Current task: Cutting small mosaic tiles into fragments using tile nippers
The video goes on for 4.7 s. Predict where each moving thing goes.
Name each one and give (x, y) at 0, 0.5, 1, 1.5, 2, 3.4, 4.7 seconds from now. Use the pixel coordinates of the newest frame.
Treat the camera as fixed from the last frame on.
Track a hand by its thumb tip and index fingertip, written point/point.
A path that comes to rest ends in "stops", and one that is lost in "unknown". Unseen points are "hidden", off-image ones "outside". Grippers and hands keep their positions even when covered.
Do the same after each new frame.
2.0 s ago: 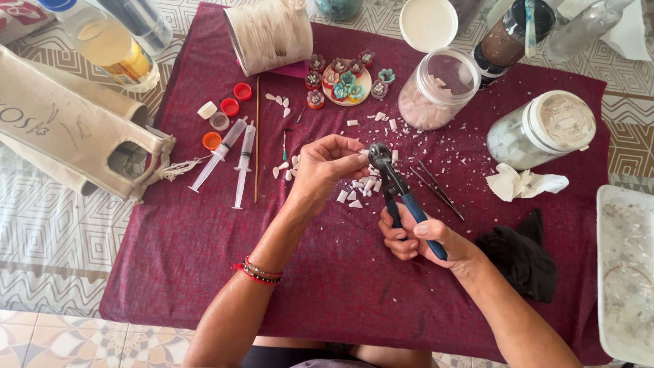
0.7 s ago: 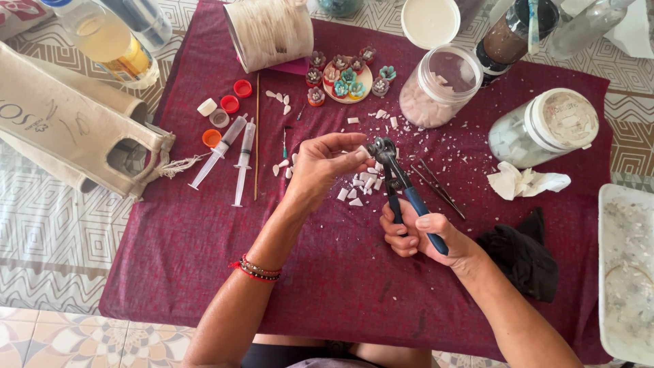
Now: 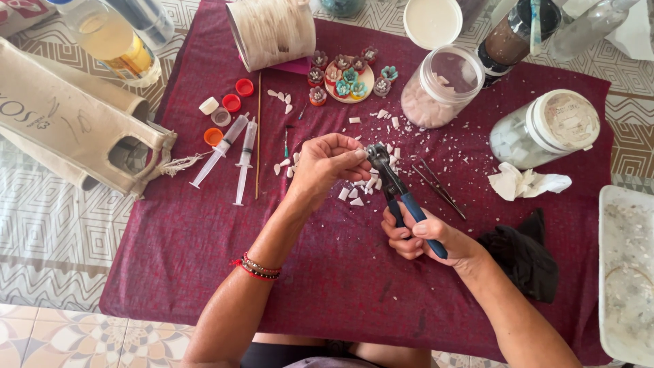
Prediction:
right hand: (415, 233)/(389, 222) (409, 232)/(390, 223) (408, 232)/(390, 225) (407, 233)/(390, 225) (398, 231)/(389, 223) (401, 231)/(386, 224) (417, 234)/(392, 226)

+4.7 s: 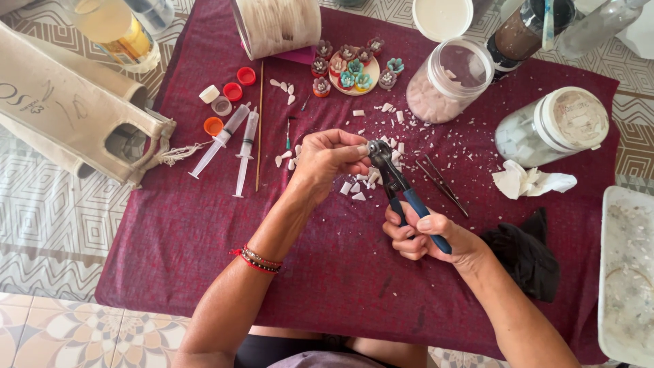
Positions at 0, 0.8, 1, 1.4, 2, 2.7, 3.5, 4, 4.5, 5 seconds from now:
right hand: (421, 231)/(394, 222) (423, 230)/(393, 221) (425, 232)/(391, 223) (419, 231)/(393, 222) (412, 235)/(391, 216) (417, 231)/(395, 214) (407, 232)/(392, 218) (401, 227)/(392, 218) (417, 232)/(391, 219) (419, 233)/(393, 220)

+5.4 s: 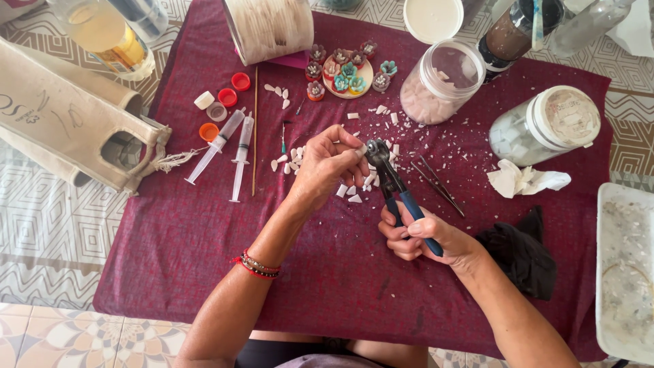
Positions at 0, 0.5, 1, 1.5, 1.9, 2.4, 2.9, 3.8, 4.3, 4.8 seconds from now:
right hand: (411, 234)/(389, 221) (413, 231)/(392, 221) (427, 221)/(389, 214) (420, 225)/(386, 214) (417, 227)/(386, 214) (419, 234)/(385, 222) (415, 232)/(390, 221) (410, 231)/(388, 222) (416, 232)/(387, 222) (428, 233)/(388, 224)

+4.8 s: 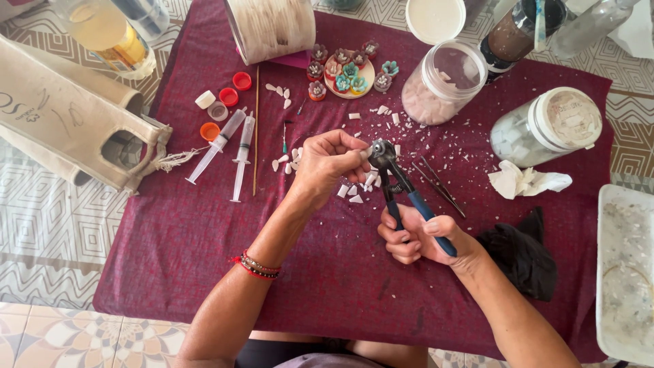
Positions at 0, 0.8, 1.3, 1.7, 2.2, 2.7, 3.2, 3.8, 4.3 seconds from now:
right hand: (430, 235)/(390, 225) (417, 230)/(387, 218) (404, 237)/(384, 224) (398, 235)/(384, 225) (396, 234)/(385, 224) (395, 232)/(385, 223) (401, 236)/(385, 224) (394, 233)/(383, 224) (394, 232)/(382, 223)

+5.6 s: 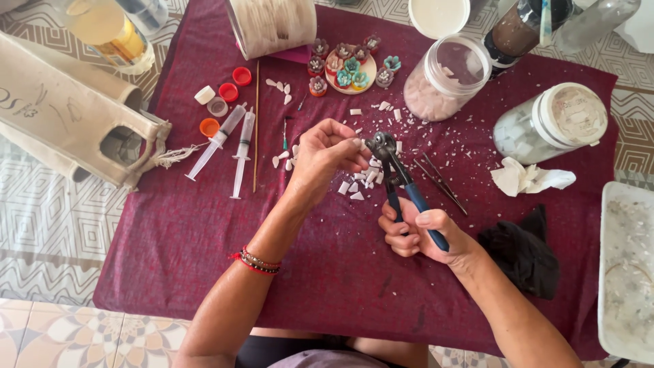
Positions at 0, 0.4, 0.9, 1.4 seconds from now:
left hand: (358, 141)/(354, 137) (356, 136)/(360, 128) (359, 140)/(361, 132) (357, 135)/(366, 128)

